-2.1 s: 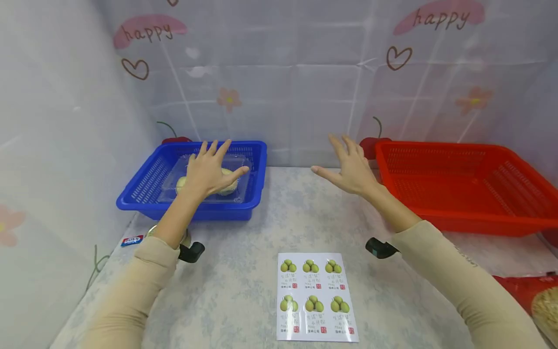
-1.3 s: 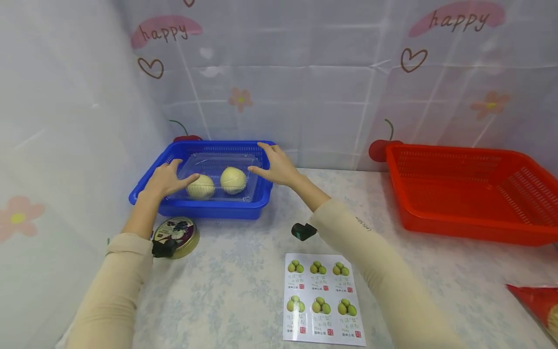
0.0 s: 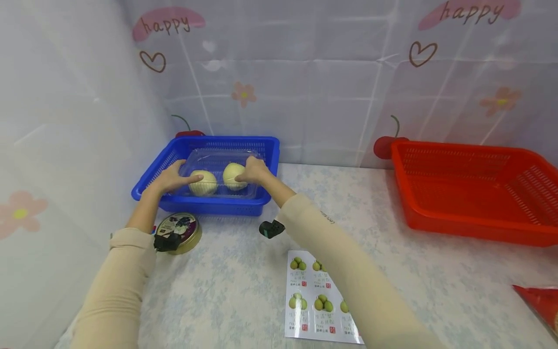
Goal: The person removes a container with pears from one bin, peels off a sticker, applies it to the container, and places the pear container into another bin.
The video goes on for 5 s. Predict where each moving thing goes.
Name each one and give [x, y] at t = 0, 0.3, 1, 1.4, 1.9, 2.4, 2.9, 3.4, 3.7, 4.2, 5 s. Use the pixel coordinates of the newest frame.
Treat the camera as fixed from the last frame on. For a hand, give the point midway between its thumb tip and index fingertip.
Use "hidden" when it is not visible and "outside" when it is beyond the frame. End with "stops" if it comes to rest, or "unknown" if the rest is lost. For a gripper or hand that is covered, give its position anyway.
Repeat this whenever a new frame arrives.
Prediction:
clear plastic container with two pears: [218, 174] [218, 172] [212, 159] [219, 150] [235, 145] [256, 143] [278, 144] [299, 150] [310, 153] [327, 162] [333, 183]
left hand: [195, 168] [193, 167] [184, 151] [187, 141] [202, 137] [219, 141] [239, 147] [257, 152] [268, 155] [288, 167] [306, 193]
right hand: [243, 175] [243, 171] [246, 151] [254, 143] [273, 140] [296, 137] [321, 139] [344, 145] [358, 149] [376, 157] [377, 181]

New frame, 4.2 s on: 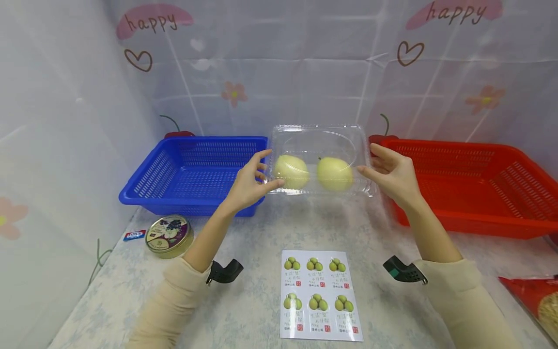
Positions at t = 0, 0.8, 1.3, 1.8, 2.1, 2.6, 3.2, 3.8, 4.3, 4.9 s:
clear plastic container with two pears: [319, 161] [325, 182] [322, 193] stops
left hand: [280, 167] [299, 193] [297, 202] [296, 206] [296, 210] [312, 228] [321, 263] stops
right hand: [367, 156] [369, 180] [363, 189] [360, 194] [360, 195] [365, 203] [343, 247] [333, 258] [334, 262] [336, 263]

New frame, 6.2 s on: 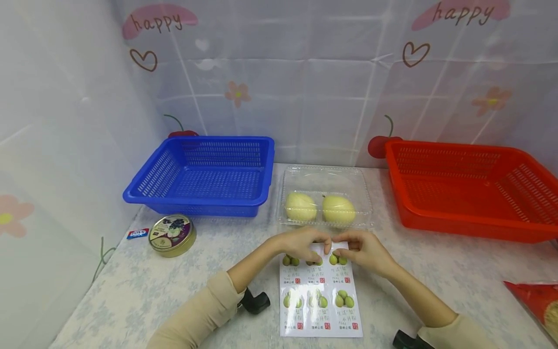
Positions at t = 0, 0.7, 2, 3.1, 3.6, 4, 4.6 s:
pear label sticker: [340, 268] [338, 267] [342, 227] [325, 196] [325, 188] stops
left hand: [324, 259] [323, 253] [331, 218] [318, 187] [318, 179] [319, 178] [319, 184]
right hand: [336, 249] [337, 256] [349, 219] [336, 188] [335, 181] [335, 177] [335, 181]

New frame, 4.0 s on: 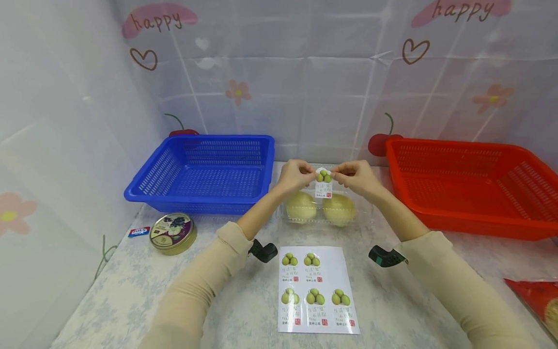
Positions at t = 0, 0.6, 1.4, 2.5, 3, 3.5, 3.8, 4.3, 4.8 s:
left hand: [318, 176] [318, 182] [318, 184] [324, 192] [321, 189] [314, 199] [310, 195] [303, 190] [301, 191]
right hand: [334, 175] [335, 179] [334, 182] [327, 192] [330, 192] [344, 197] [360, 187] [364, 193] [364, 195]

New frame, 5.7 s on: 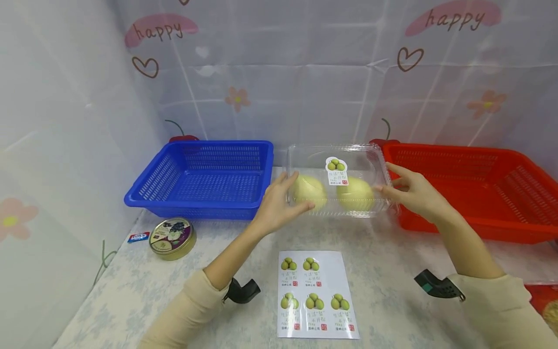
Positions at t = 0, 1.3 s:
clear plastic container with two pears: [337, 181] [408, 150]
pear label sticker: [337, 172] [408, 140]
left hand: [308, 188] [371, 161]
right hand: [383, 175] [462, 145]

